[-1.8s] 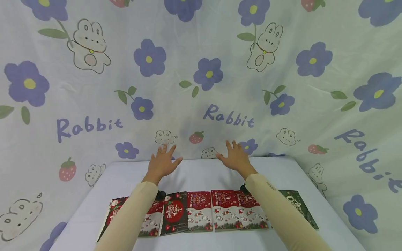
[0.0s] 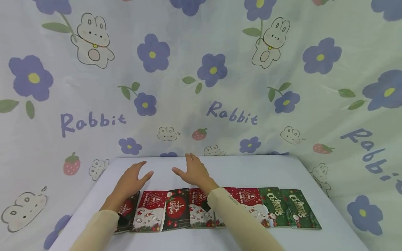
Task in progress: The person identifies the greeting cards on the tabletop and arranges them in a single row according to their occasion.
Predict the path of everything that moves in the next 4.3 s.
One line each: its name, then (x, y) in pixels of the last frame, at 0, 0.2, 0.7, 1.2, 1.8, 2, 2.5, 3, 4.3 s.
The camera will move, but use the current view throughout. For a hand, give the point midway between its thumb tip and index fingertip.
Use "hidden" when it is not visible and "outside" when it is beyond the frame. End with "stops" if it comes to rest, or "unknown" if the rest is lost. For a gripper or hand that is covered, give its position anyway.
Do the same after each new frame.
dark Christmas card with red circle: (126, 211) (126, 211) (126, 211) (126, 211) (126, 211) (126, 211) (126, 211) (115, 205) (116, 205)
left hand: (141, 169) (136, 172) (124, 181) (112, 190) (107, 196) (105, 198) stops
right hand: (173, 161) (166, 165) (150, 173) (139, 184) (130, 194) (128, 196) (125, 199) stops

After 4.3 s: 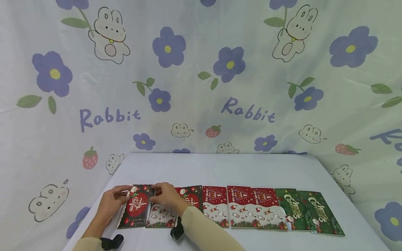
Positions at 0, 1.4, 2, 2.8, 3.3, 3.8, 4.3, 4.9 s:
dark Christmas card with red circle: (136, 206) (141, 198) (143, 196) (145, 194) (146, 191) (147, 185) (149, 182) (149, 175)
left hand: (121, 194) (124, 194) (124, 201) (123, 207) (123, 204) (124, 199) (124, 196) (125, 189)
right hand: (142, 195) (147, 185) (149, 184) (151, 182) (149, 187) (145, 193) (146, 195) (147, 187)

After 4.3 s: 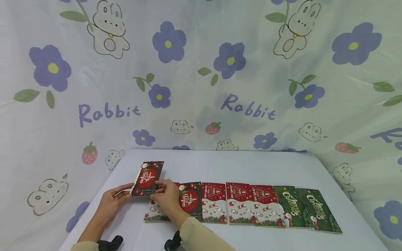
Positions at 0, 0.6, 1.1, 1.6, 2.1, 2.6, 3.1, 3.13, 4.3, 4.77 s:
dark Christmas card with red circle: (148, 178) (148, 171) (148, 167) (149, 164) (150, 164) stops
left hand: (123, 192) (124, 185) (125, 180) (125, 176) (126, 175) stops
right hand: (145, 191) (146, 183) (147, 178) (148, 175) (148, 174) (149, 173) stops

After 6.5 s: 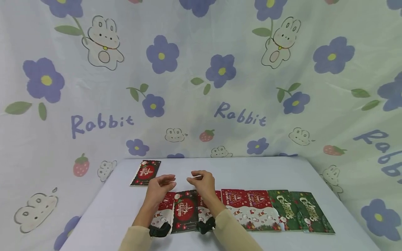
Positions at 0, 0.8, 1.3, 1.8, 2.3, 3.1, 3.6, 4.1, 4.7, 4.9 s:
dark Christmas card with red circle: (185, 211) (185, 211) (185, 211) (185, 209) (186, 210) (185, 209) (187, 204) stops
left hand: (167, 181) (168, 192) (168, 194) (168, 196) (169, 196) (169, 195) (169, 192) stops
right hand: (182, 177) (188, 187) (188, 190) (189, 192) (188, 193) (188, 192) (190, 187) stops

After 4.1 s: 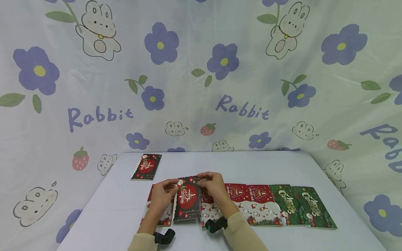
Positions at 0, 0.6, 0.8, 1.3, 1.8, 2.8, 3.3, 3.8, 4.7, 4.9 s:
dark Christmas card with red circle: (187, 199) (187, 199) (187, 198) (185, 194) (183, 187) (183, 178) (189, 171) (190, 171) (187, 169) (185, 166)
left hand: (171, 185) (170, 186) (170, 185) (168, 182) (166, 175) (164, 173) (169, 176) (171, 179) (167, 176) (164, 174)
right hand: (191, 181) (190, 181) (189, 181) (187, 182) (185, 185) (186, 183) (191, 177) (192, 176) (190, 175) (187, 173)

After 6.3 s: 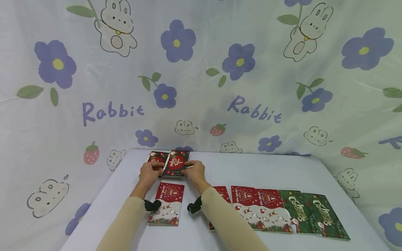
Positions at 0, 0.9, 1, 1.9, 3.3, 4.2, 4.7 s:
left hand: (156, 169) (156, 172) (157, 172) (157, 173) (157, 171) (152, 187) (152, 189)
right hand: (176, 169) (176, 171) (176, 171) (178, 170) (174, 171) (171, 187) (172, 190)

